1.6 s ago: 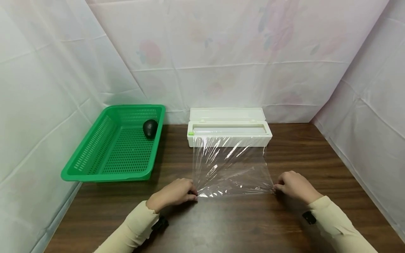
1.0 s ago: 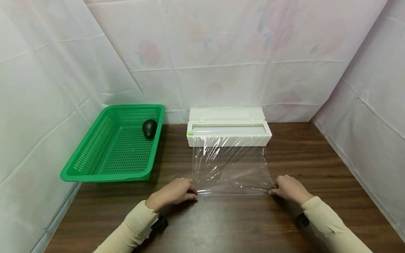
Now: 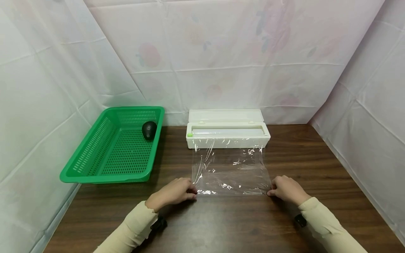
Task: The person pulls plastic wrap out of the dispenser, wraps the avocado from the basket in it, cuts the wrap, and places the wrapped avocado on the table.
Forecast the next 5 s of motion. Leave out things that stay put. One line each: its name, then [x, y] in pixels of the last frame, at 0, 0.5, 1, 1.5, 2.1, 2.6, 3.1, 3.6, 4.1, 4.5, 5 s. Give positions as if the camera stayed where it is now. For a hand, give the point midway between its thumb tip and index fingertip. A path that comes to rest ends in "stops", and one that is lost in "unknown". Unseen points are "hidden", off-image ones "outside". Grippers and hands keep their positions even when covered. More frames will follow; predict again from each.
left hand: [190, 198] [188, 193] [189, 192] [188, 192] [190, 187] [189, 176] [187, 167] [183, 160] [179, 155] [176, 153] [171, 148]

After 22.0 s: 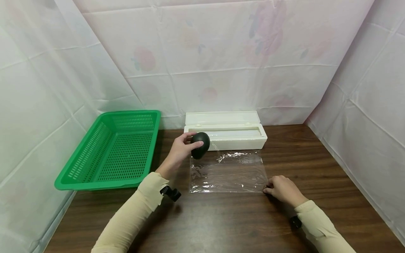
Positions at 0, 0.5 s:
left hand: [194, 138] [206, 140]

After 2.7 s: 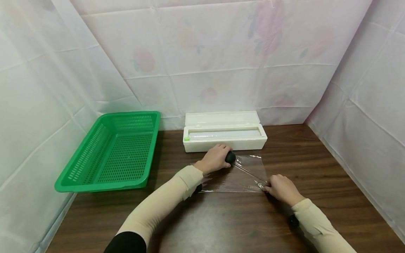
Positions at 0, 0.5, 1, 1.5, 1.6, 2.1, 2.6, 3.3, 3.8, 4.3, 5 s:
left hand: [227, 158] [225, 158] [225, 158] [225, 157] [224, 157] [224, 158] [224, 157] [223, 156] [221, 154] [213, 156] [204, 171]

